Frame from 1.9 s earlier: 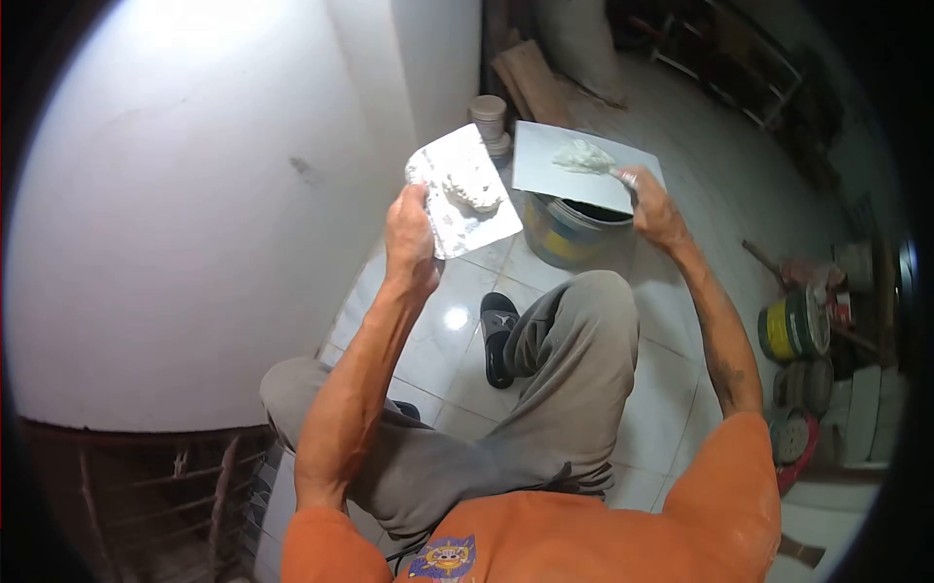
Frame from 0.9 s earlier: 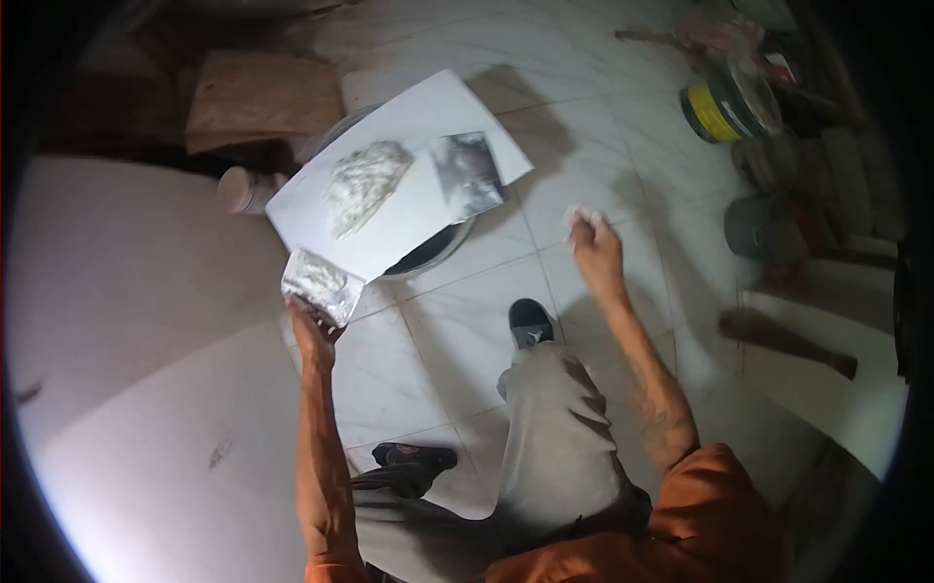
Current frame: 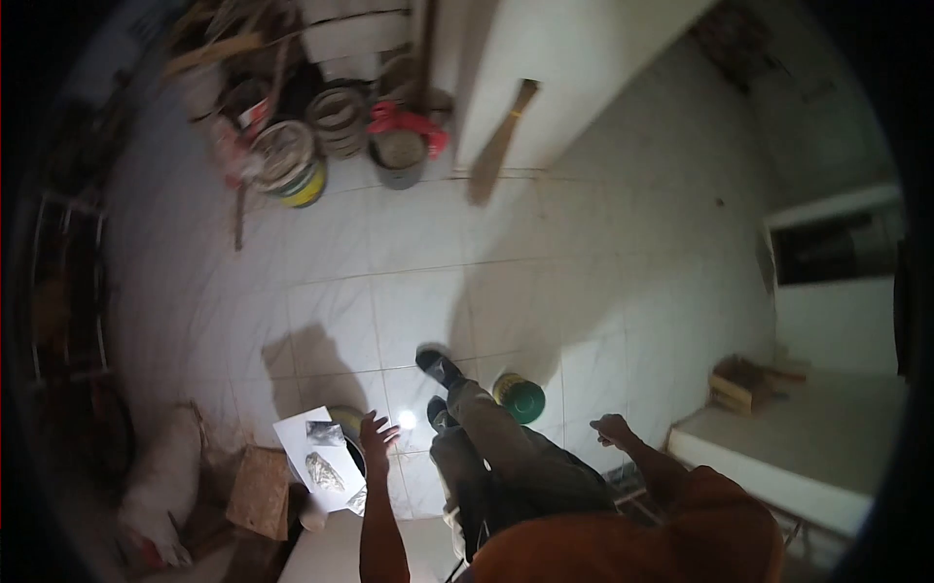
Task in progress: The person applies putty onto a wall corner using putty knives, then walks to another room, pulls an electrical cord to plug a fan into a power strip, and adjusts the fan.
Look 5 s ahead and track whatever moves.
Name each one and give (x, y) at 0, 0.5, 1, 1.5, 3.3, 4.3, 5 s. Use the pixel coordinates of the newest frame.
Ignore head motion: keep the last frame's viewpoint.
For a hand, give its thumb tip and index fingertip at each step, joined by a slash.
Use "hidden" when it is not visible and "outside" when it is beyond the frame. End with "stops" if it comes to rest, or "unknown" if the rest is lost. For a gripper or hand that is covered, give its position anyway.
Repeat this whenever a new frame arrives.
left hand: (372, 422)/(377, 415) (454, 348)/(447, 355) (759, 182)/(755, 182) (771, 119)/(768, 126) outside outside outside
right hand: (592, 427)/(599, 434) (643, 417)/(636, 427) (759, 179)/(743, 176) (785, 125)/(776, 111) outside outside outside

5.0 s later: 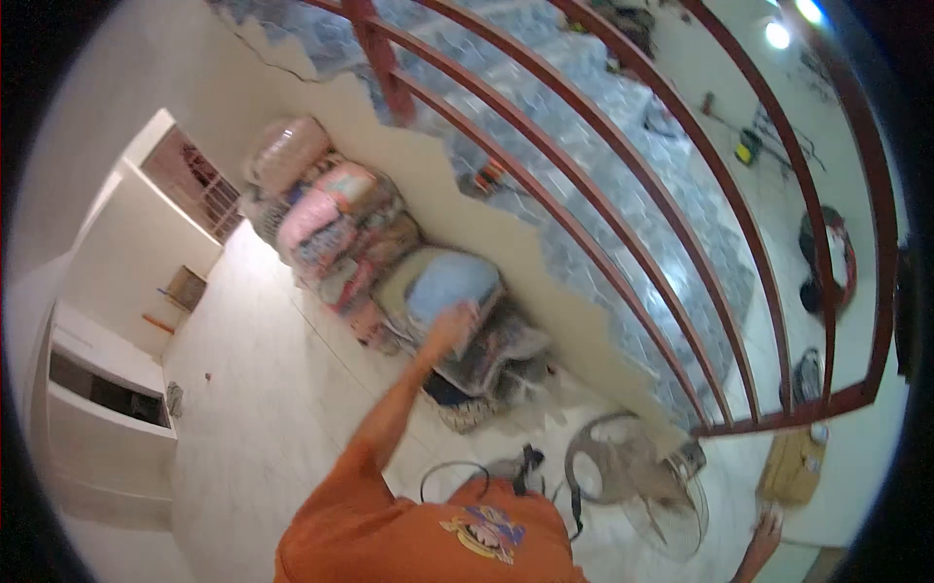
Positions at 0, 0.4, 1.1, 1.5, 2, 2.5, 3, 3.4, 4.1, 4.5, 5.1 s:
orange and cream power strip with black cord: (486, 176) (488, 173) (520, 153) (527, 161) (538, 172) (518, 167) stops
left hand: (471, 307)/(470, 315) (494, 185)/(484, 169) (528, 161)/(522, 156) (539, 163)/(534, 163) (549, 164)/(544, 158) (532, 170)/(524, 168) (518, 239)/(514, 238) (667, 362)/(672, 350) (682, 354)/(682, 357) (680, 353)/(685, 355) (700, 367)/(717, 371)
right hand: (765, 516)/(768, 507) (614, 344)/(616, 331) (568, 187)/(576, 185) (543, 175)/(554, 172) (559, 182)/(567, 184) (595, 219)/(599, 218) (653, 325)/(654, 320) (686, 363)/(686, 358) (765, 527)/(759, 526) (793, 401)/(787, 400) (769, 357)/(764, 364)

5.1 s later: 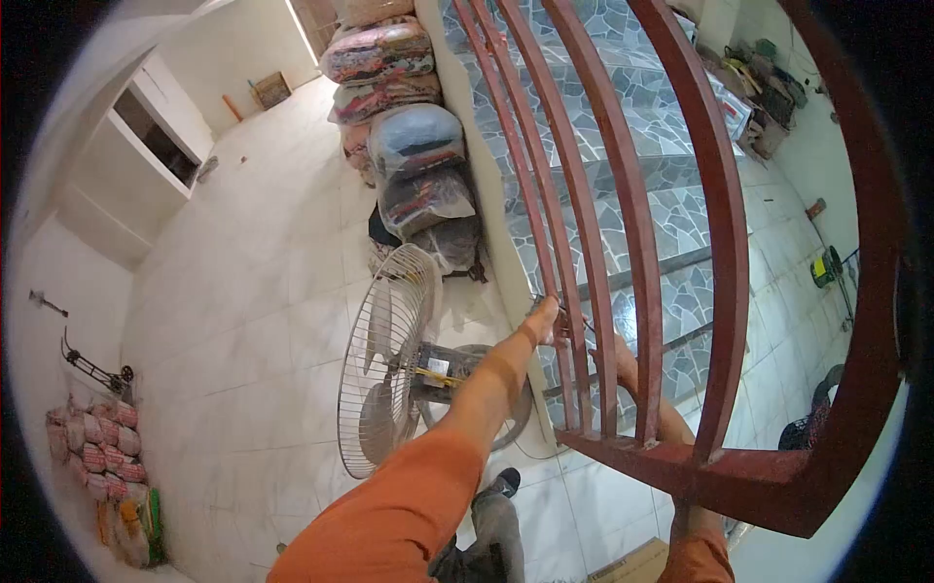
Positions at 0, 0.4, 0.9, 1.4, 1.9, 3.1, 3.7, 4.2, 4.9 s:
pedestal fan: (420, 376) (420, 376) (420, 376) (412, 383) (360, 369) (228, 180) (234, 127) (236, 118) (255, 117)
left hand: (564, 294)/(585, 319) (549, 245)/(550, 280) (215, 295)/(253, 307) (196, 502)/(209, 512) (180, 388)/(189, 397) (163, 233)/(166, 238) (156, 225)/(158, 231) (156, 212)/(159, 218) (178, 166)/(180, 171)
right hand: (682, 389)/(671, 394) (666, 482)/(663, 490) (479, 435)/(467, 436) (466, 352)/(464, 357) (409, 346)/(410, 352) (229, 164)/(238, 166) (240, 113)/(244, 120) (243, 102)/(246, 107) (262, 106)/(262, 110)

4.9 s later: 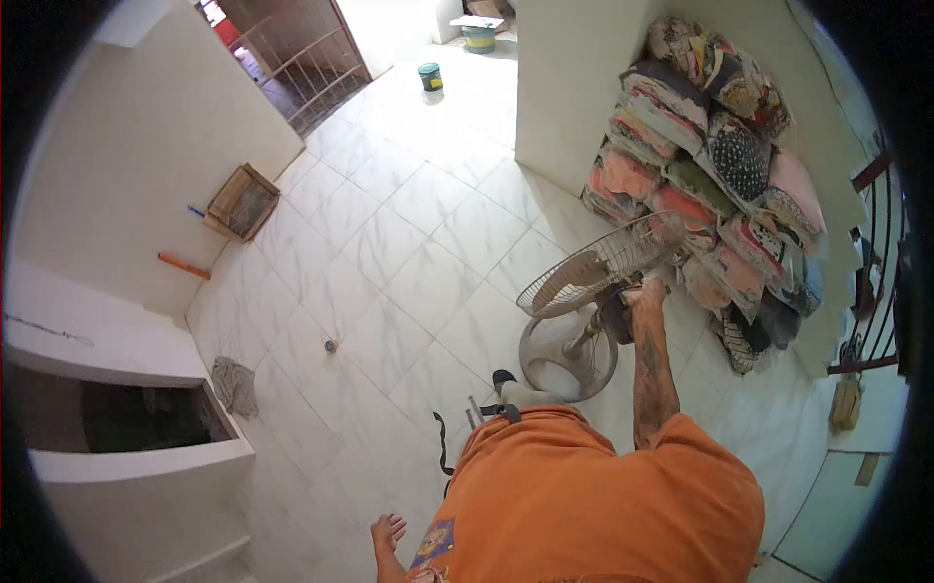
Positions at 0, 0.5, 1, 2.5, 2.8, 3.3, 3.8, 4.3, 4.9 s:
pedestal fan: (601, 299) (567, 228) (522, 173) (537, 186) (547, 179) (544, 188) (523, 195) (602, 182) (602, 182)
left hand: (384, 514)/(391, 513) (349, 451)/(359, 456) (293, 343)/(302, 350) (416, 302)/(420, 312) (468, 269)/(469, 279) (559, 191)/(534, 189) (532, 195)/(511, 189) (759, 192)/(758, 195) (830, 203)/(827, 208)
right hand: (648, 276)/(637, 281) (619, 202)/(612, 210) (554, 145)/(553, 154) (548, 164)/(546, 166) (574, 176)/(567, 176) (722, 273)/(720, 277) (798, 338)/(792, 335) (831, 244)/(826, 244) (873, 194)/(873, 194)

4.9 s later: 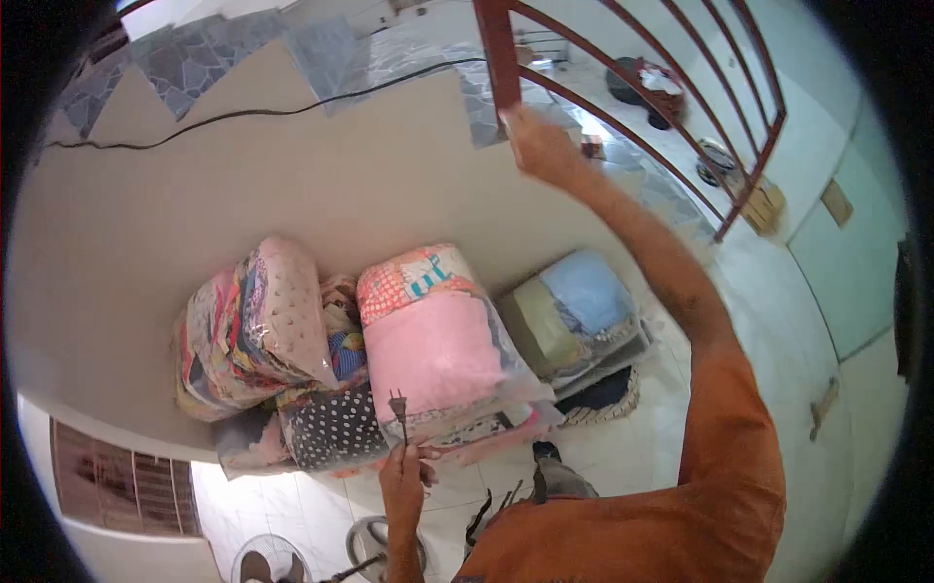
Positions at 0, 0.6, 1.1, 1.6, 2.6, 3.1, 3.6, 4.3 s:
orange and cream power strip with black cord: (591, 146) hidden hidden (482, 118) (481, 116) (463, 54) (422, 67) (398, 53)
left hand: (411, 447)/(424, 441) (406, 488)/(415, 477) unknown
right hand: (516, 137)/(518, 134) (436, 24)/(439, 24) unknown

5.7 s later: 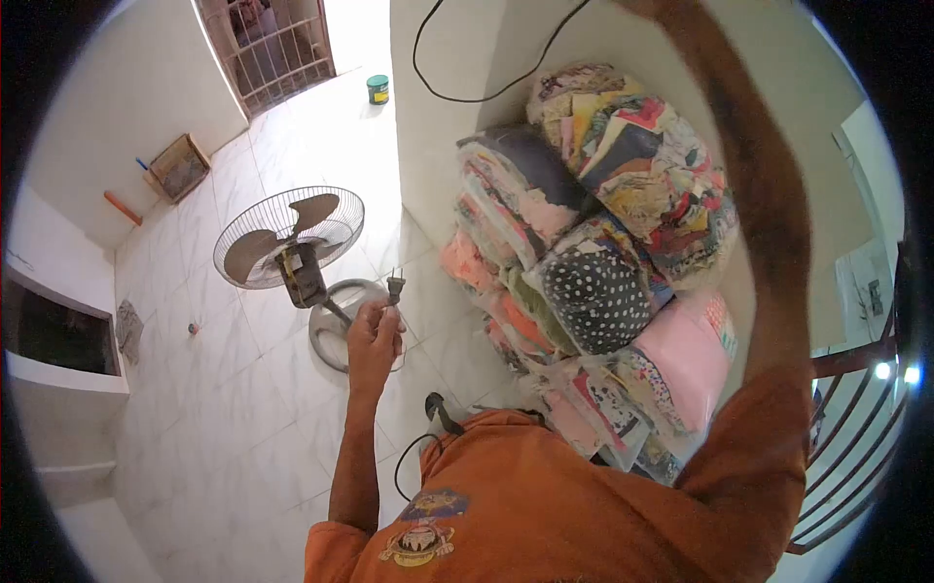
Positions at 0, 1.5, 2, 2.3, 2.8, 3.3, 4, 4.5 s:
orange and cream power strip with black cord: hidden (403, 188) (421, 216) (442, 238) (446, 283) (438, 269) (354, 235) (354, 235)

